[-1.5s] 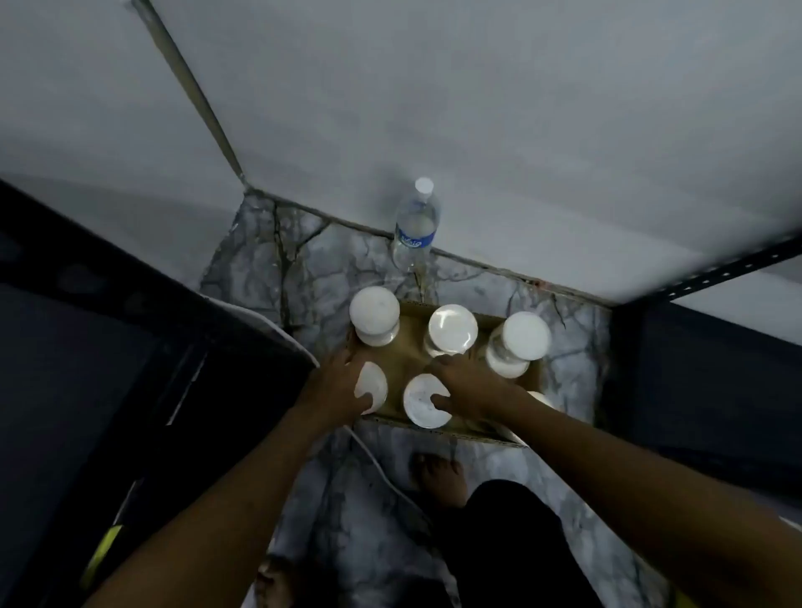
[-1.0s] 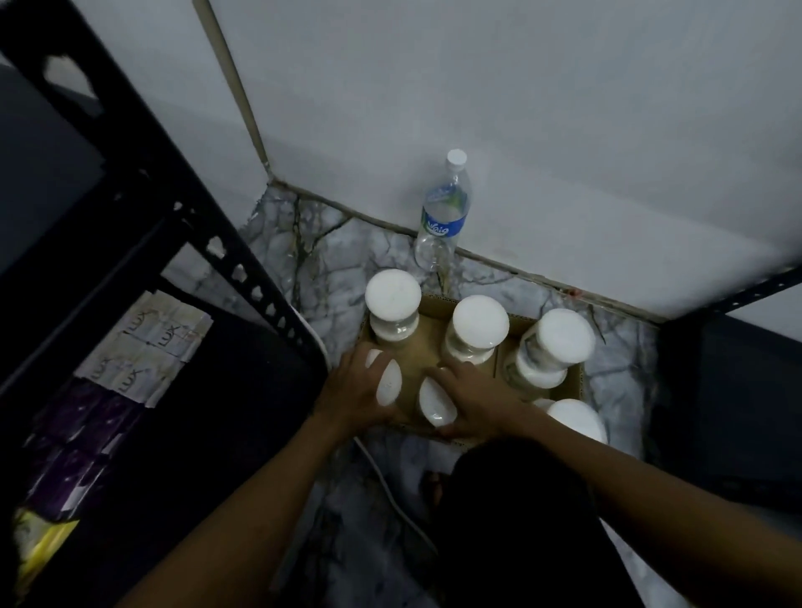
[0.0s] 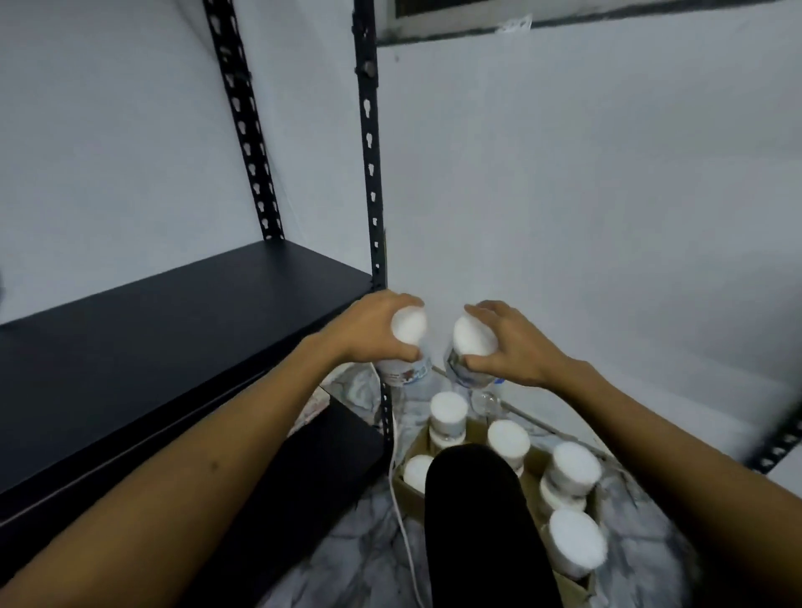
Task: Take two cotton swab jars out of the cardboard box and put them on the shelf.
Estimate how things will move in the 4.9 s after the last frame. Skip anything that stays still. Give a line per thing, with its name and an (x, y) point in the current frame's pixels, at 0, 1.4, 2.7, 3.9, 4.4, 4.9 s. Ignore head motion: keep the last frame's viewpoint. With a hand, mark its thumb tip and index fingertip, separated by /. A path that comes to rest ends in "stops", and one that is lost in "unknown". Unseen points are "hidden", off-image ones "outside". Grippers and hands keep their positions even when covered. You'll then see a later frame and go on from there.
white cotton swab jar: (405, 343) outside outside stops
white cotton swab jar: (472, 349) outside outside stops
left hand: (418, 355)/(421, 302) outside outside (427, 338)/(428, 333) (524, 397)/(524, 390) (515, 439)/(518, 422)
right hand: (462, 361)/(466, 307) outside (21, 402)/(30, 402) (477, 355)/(479, 336) (588, 425)/(596, 407) (560, 516)/(573, 495)

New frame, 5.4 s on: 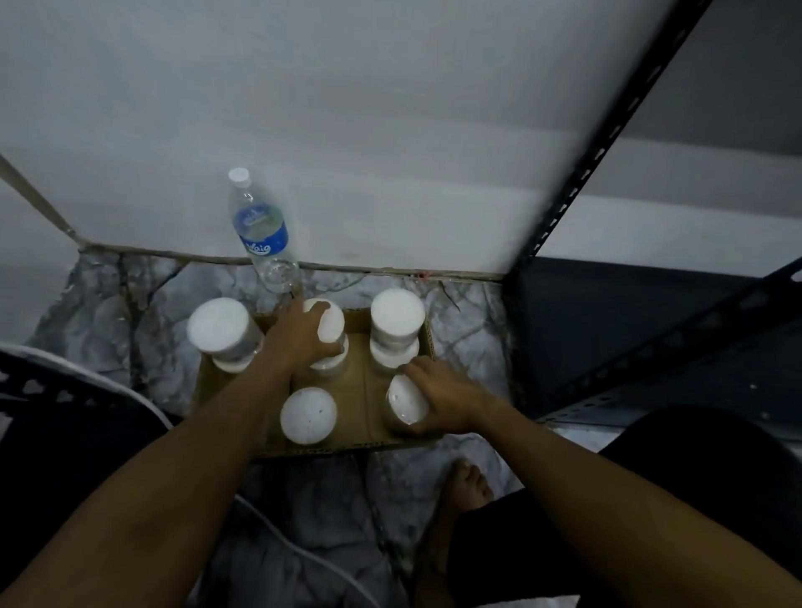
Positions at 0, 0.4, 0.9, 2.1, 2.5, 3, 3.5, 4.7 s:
white cotton swab jar: (323, 326) (320, 325) (250, 357) hidden hidden hidden hidden hidden
white cotton swab jar: (410, 400) (402, 392) (353, 375) hidden hidden hidden hidden hidden
left hand: (344, 349)/(324, 305) (341, 350)/(321, 309) (274, 386)/(252, 329) unknown
right hand: (403, 427)/(399, 371) (396, 423)/(392, 365) (348, 411)/(342, 339) unknown

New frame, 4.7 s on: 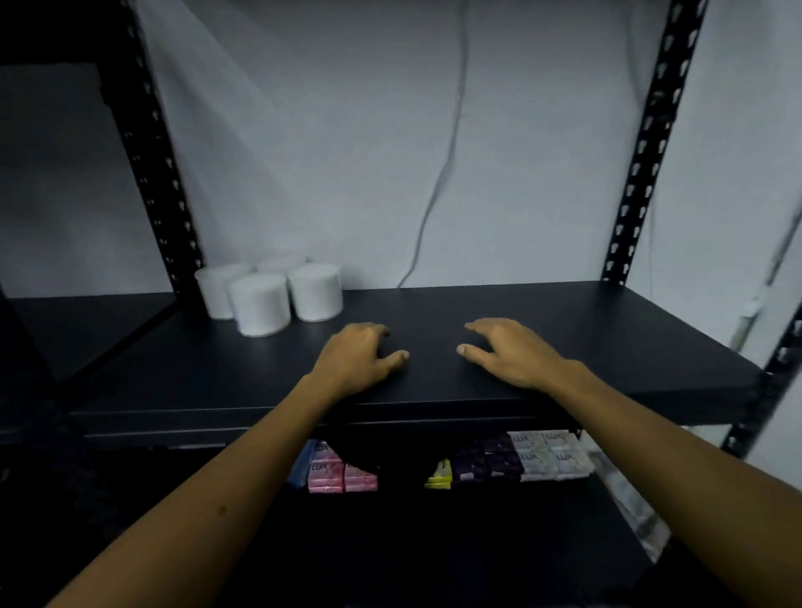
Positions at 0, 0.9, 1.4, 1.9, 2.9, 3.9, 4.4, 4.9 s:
white cotton swab jar: outside outside outside outside outside (768, 522) (694, 378) (491, 312)
white cotton swab jar: outside outside outside outside outside outside (801, 403) (550, 324)
left hand: (406, 351)/(386, 329) (763, 463)/(740, 425) outside outside outside (786, 552)/outside (731, 388)/(733, 333) (483, 316)/(471, 296)
right hand: (459, 348)/(468, 320) outside outside outside outside outside (794, 419)/outside (554, 304)/(570, 324)

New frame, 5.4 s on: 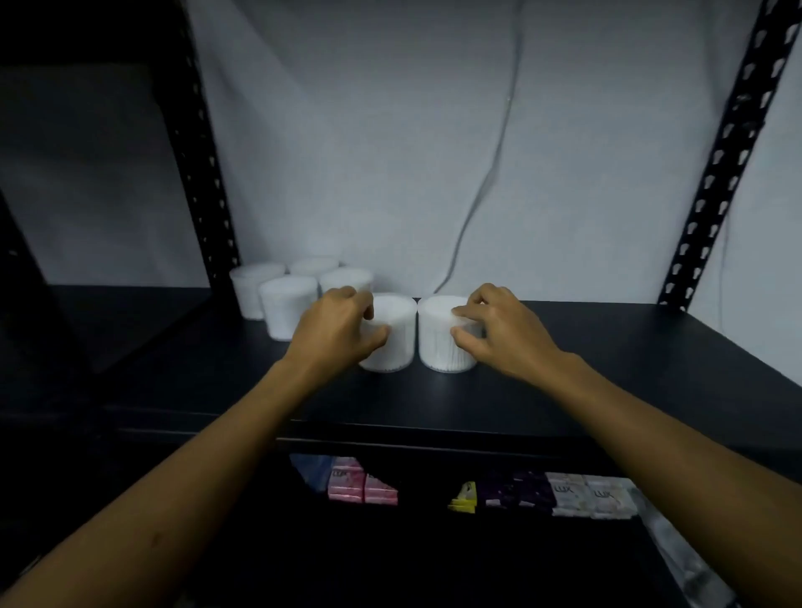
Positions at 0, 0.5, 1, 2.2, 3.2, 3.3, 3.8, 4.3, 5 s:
white cotton swab jar: (387, 332) (255, 335) (223, 311) (192, 313) stops
white cotton swab jar: (446, 333) (325, 330) (300, 305) stops
left hand: (385, 329)/(365, 320) (223, 338)/(202, 346) (258, 341)/(245, 329) (382, 367)/(378, 354) outside outside outside outside outside
right hand: (457, 327)/(456, 312) (331, 326)/(335, 317) (320, 347)/(325, 321) (453, 368)/(454, 354) outside outside outside outside outside

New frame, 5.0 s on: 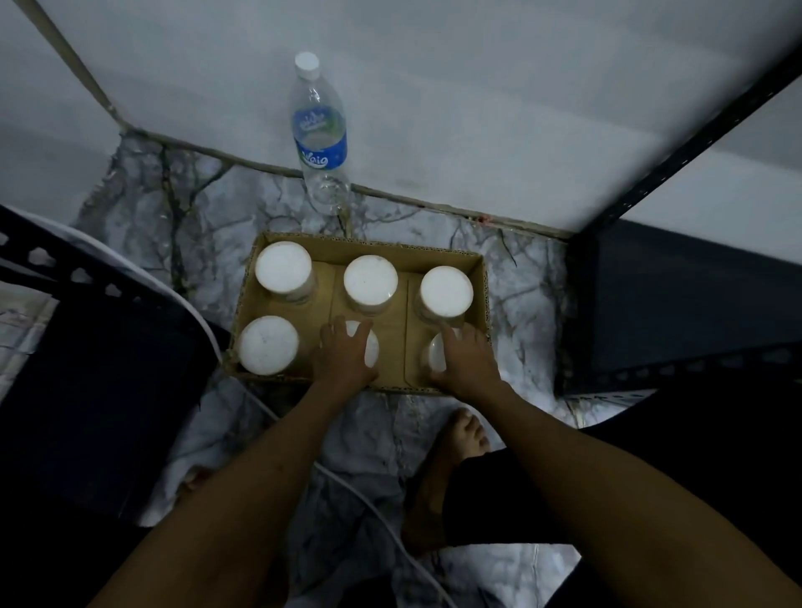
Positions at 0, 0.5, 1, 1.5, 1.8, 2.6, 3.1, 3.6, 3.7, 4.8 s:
white cotton swab jar: (357, 346) (349, 333) (288, 340) (126, 356) outside hidden hidden hidden hidden hidden
white cotton swab jar: (445, 355) (429, 349) (369, 343) (254, 335) outside hidden hidden hidden hidden hidden
left hand: (379, 373)/(367, 320) (369, 356)/(359, 305) (313, 361)/(289, 291) (173, 375)/(106, 266) outside unknown
right hand: (422, 375)/(442, 321) (413, 365)/(430, 311) (353, 364)/(373, 289) (236, 350)/(253, 253) outside unknown

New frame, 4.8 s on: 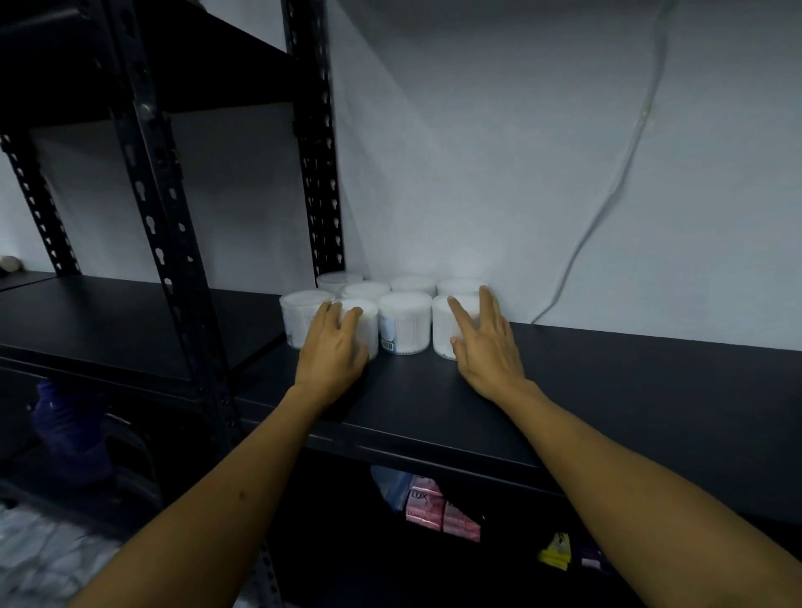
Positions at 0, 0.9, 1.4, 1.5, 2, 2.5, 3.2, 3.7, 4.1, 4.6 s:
left hand: (357, 350)/(354, 315) (509, 401)/(495, 392) (684, 435)/(664, 433) (734, 454)/(710, 449) outside unknown
right hand: (459, 337)/(457, 296) (577, 406)/(568, 401) outside/(789, 452) outside outside unknown

